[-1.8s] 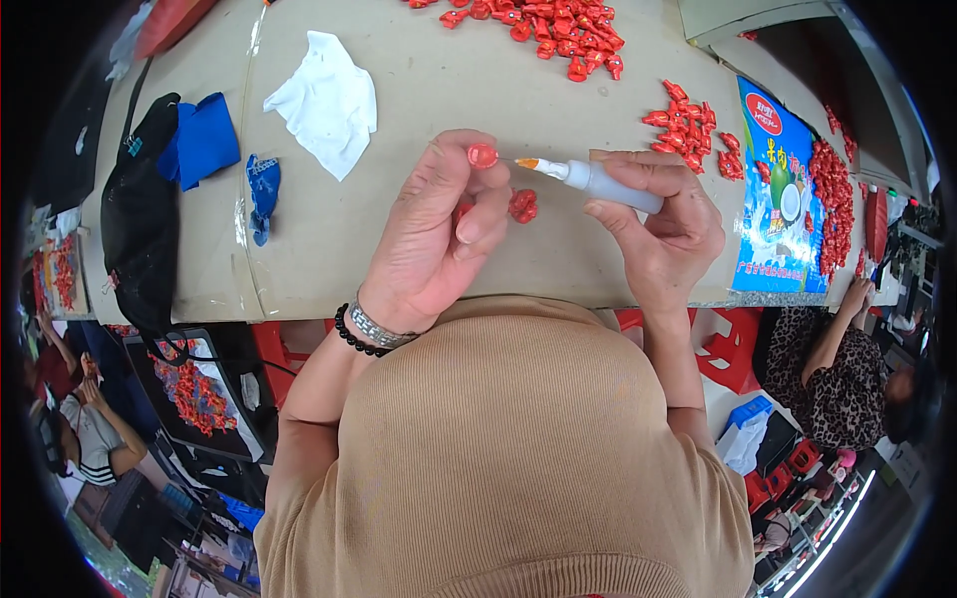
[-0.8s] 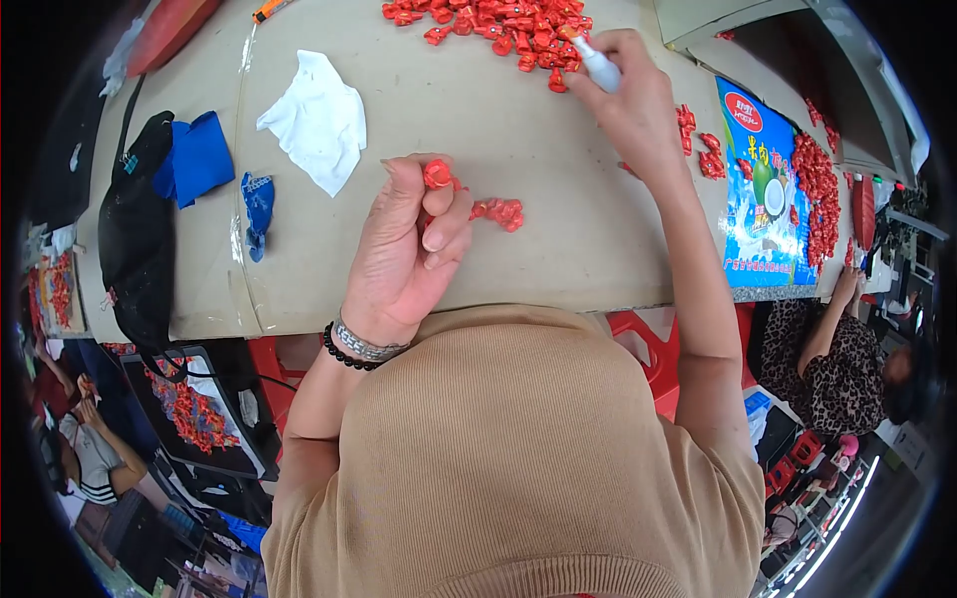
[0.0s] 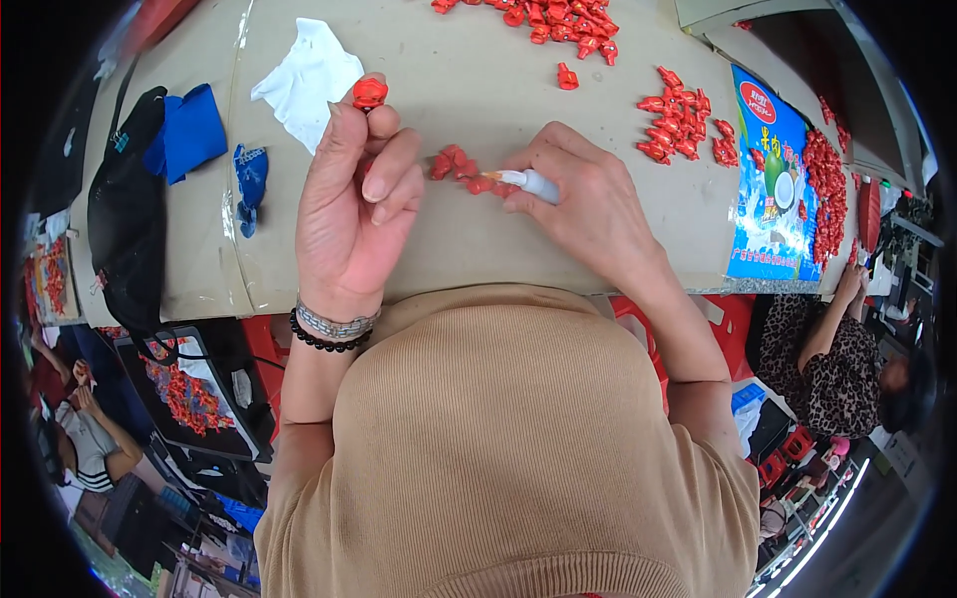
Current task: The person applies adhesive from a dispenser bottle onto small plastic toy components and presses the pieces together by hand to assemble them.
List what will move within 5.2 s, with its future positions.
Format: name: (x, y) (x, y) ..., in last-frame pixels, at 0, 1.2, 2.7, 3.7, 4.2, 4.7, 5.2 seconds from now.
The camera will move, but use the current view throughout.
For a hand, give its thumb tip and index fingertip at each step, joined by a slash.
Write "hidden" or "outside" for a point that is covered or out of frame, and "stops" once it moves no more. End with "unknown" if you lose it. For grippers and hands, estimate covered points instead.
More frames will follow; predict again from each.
white glue bottle with orange nozzle: (537, 184) (631, 153) (599, 172) (599, 211) (604, 223) (621, 223) (691, 200)
red plastic toy body: (369, 93) (473, 135) (517, 172) (513, 162) (528, 177) (543, 174) (609, 155)
small red plastic toy head: hidden (575, 139) (529, 173) (537, 172) (543, 184) (561, 180) (638, 163)
left hand: (330, 110)/(372, 91) (441, 131)/(479, 128) (509, 171)/(510, 173) (504, 170)/(507, 147) (514, 181)/(517, 162) (527, 177)/(529, 149) (566, 184)/(556, 135)
right hand: (521, 201)/(520, 171) (573, 153)/(576, 134) (532, 172)/(539, 157) (530, 188)/(545, 160) (527, 197)/(554, 178) (547, 190)/(569, 171) (628, 168)/(651, 146)

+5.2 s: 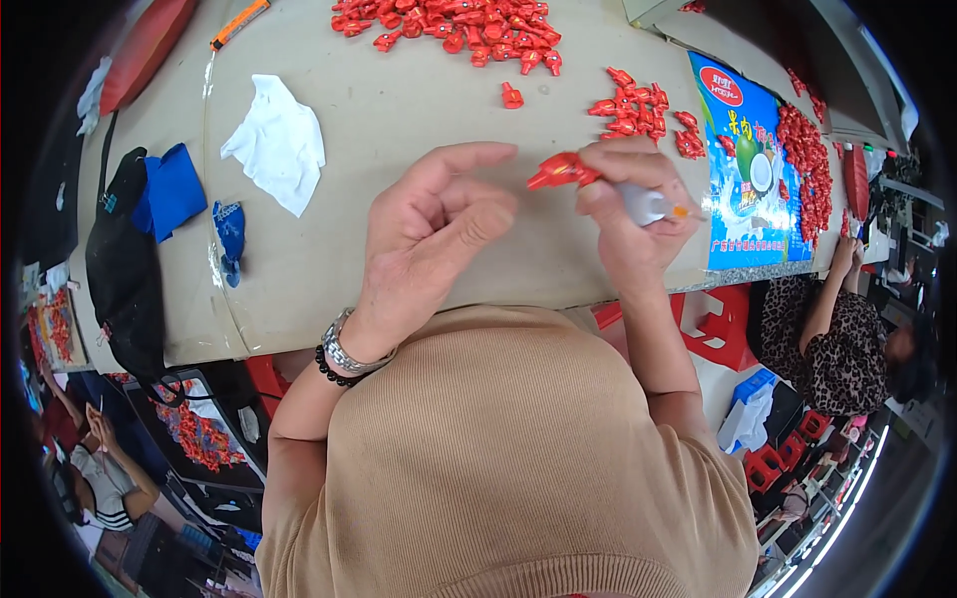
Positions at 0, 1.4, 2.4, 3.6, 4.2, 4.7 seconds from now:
white glue bottle with orange nozzle: (644, 203) (592, 226) (714, 161) (572, 193) (564, 191) (571, 195)
red plastic toy body: (555, 170) (503, 191) (681, 135) hidden hidden hidden
small red plastic toy head: (585, 173) (525, 194) (691, 142) hidden hidden hidden
red plastic toy body: hidden hidden (424, 178) (446, 176) stops
left hand: (508, 208)/(497, 159) (493, 204)/(496, 198) (434, 178)/(461, 157) (420, 174)/(453, 174) (423, 176)/(458, 174) (426, 182)/(446, 163)
right hand: (577, 180)/(595, 154) (528, 205)/(533, 189) (684, 142)/(708, 127) (556, 214)/(585, 181) (549, 211)/(571, 180) (553, 214)/(581, 183)

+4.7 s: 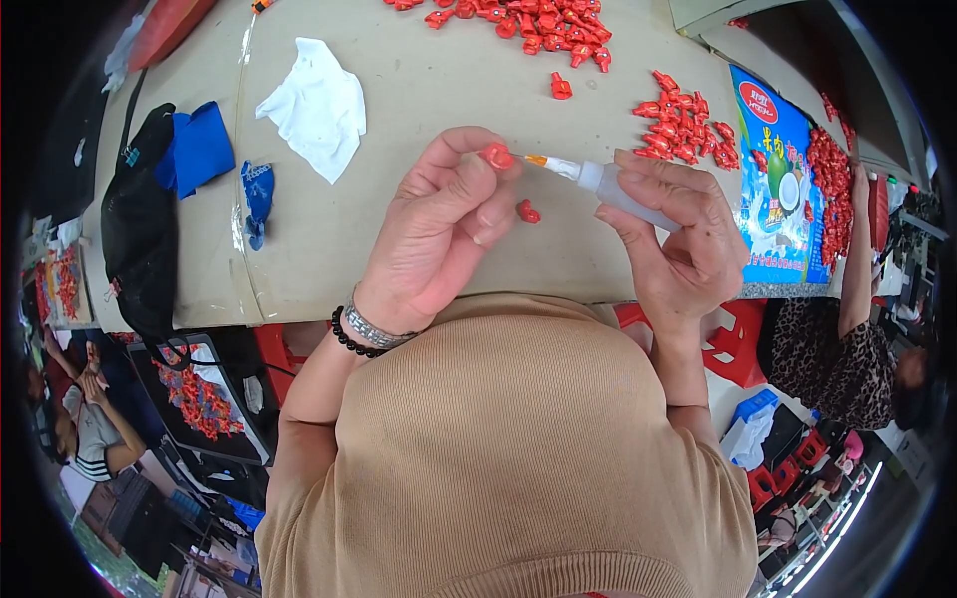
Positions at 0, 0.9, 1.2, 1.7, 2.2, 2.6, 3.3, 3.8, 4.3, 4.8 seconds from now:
left hand: (477, 158)/(497, 142) (479, 159)/(483, 137) (480, 162)/(481, 136) (476, 161)/(477, 135) (469, 154)/(485, 141) (469, 152)/(501, 157) (477, 157)/(499, 161) (489, 169)/(498, 147) (479, 165)/(489, 142) (468, 163)/(484, 143)

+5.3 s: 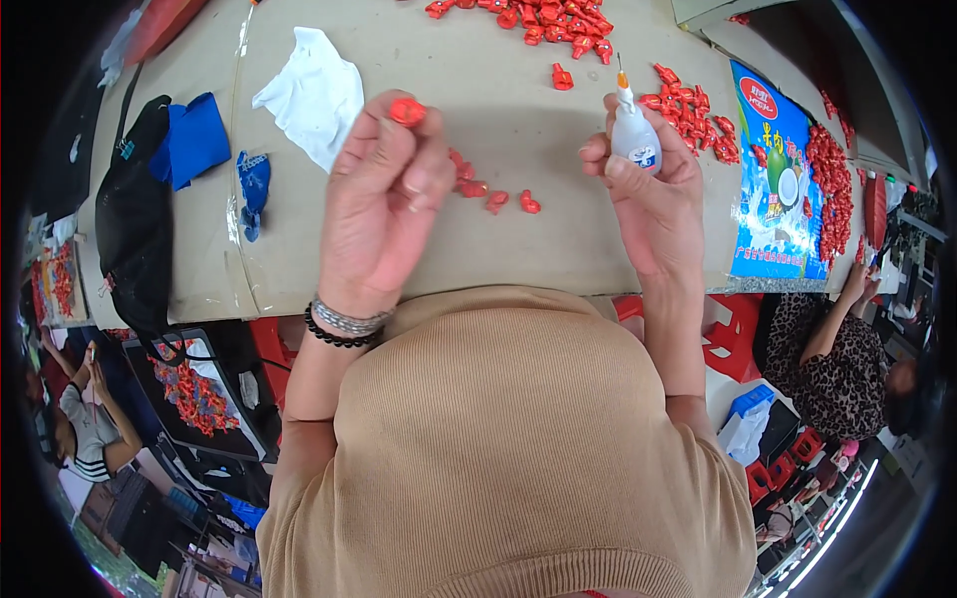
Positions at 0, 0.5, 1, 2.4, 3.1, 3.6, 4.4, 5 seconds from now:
white glue bottle with orange nozzle: (634, 138) (571, 178) (606, 183) (635, 173) (636, 179) (632, 182) (614, 207) (617, 204)
red plastic toy body: (405, 111) (288, 107) (412, 114) (514, 166) (522, 172) (527, 183) (536, 197) (527, 161)
small red plastic toy head: (529, 202) (529, 202) (550, 179) (566, 161) (562, 170) (556, 183) (551, 194) (549, 172)
left hand: (390, 123)/(410, 106) (274, 123)/(295, 103) (385, 125)/(415, 114) (500, 166)/(509, 157) (506, 171)/(513, 165) (522, 185)/(519, 178) (534, 207)/(528, 201) (515, 163)/(517, 151)
right hand: (605, 163)/(615, 99) (539, 203)/(544, 170) (549, 192)/(549, 169) (564, 170)/(572, 146) (561, 176)/(573, 155) (561, 185)/(573, 165) (559, 194)/(571, 193) (548, 188)/(575, 162)

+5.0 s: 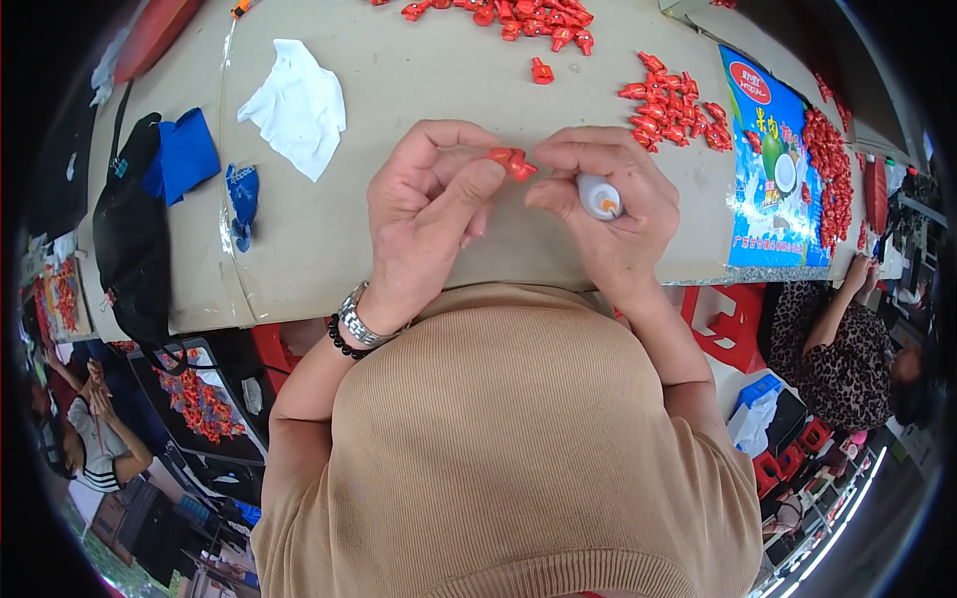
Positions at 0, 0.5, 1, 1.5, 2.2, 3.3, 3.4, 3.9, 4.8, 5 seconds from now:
white glue bottle with orange nozzle: (600, 197) (596, 214) (600, 218) (596, 214) (745, 177) (745, 182) (745, 182) (726, 166) (607, 152) (505, 95)
red plastic toy body: (505, 158) (508, 181) (523, 192) (521, 189) (694, 145) hidden hidden hidden hidden hidden
small red plastic toy head: (523, 169) (530, 188) (539, 200) (537, 196) (707, 151) hidden hidden hidden hidden hidden
left hand: (492, 162)/(495, 148) (500, 189)/(496, 168) (515, 202)/(513, 182) (513, 196)/(513, 179) (431, 138)/(415, 105) (579, 76)/(567, 40) (578, 74)/(560, 45) (545, 84)/(532, 71) (530, 72)/(521, 68) (539, 74)/(531, 60)
right hand: (530, 185)/(553, 156) (520, 198)/(538, 180) (518, 216)/(549, 192) (517, 210)/(546, 189) (708, 154)/(712, 148) (710, 151)/(716, 142) (709, 152)/(716, 143) (686, 139)/(692, 130) (549, 144)/(549, 118) (443, 111)/(449, 79)

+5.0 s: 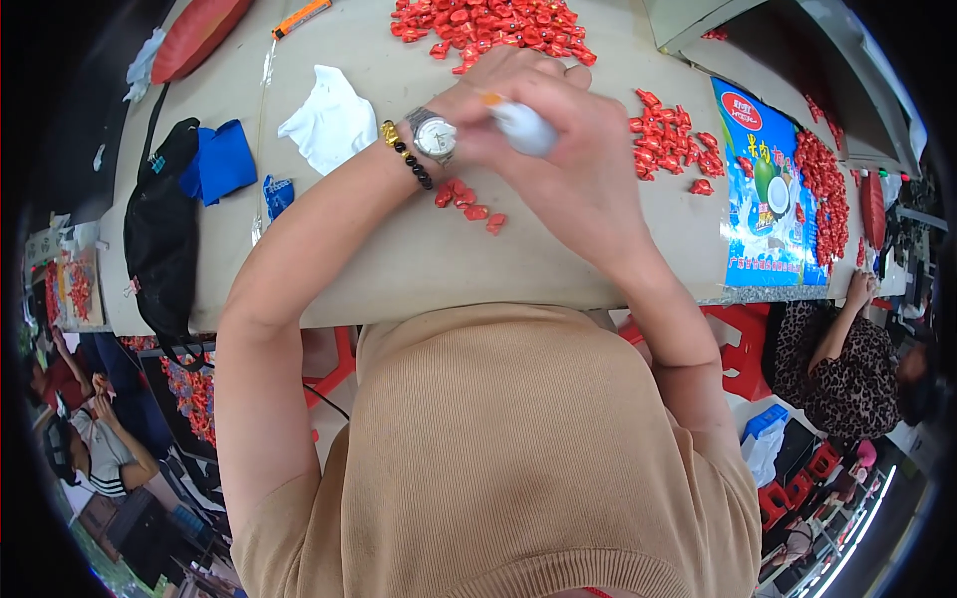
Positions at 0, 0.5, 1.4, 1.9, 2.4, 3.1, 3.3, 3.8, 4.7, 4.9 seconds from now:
white glue bottle with orange nozzle: (523, 127) hidden hidden (552, 134) (522, 149) (530, 178) (544, 181) (499, 107) (505, 133) (572, 181)
handful of red plastic toy parts: hidden hidden hidden outside outside (557, 15) (589, 20) (717, 57) (773, 158) hidden
left hand: (551, 111)/(544, 98) (523, 72)/(523, 66) outside outside outside outside outside (737, 62)/(716, 48) (776, 156)/(741, 134) (671, 54)/(639, 47)
right hand: (473, 138)/(478, 111) (378, 97)/(386, 85) (364, 131)/(366, 112) (480, 126)/(494, 100) (466, 141)/(486, 119) (481, 161)/(498, 145) (495, 165)/(515, 154) (493, 124)/(460, 127) (515, 118)/(477, 114) (554, 134)/(548, 126)

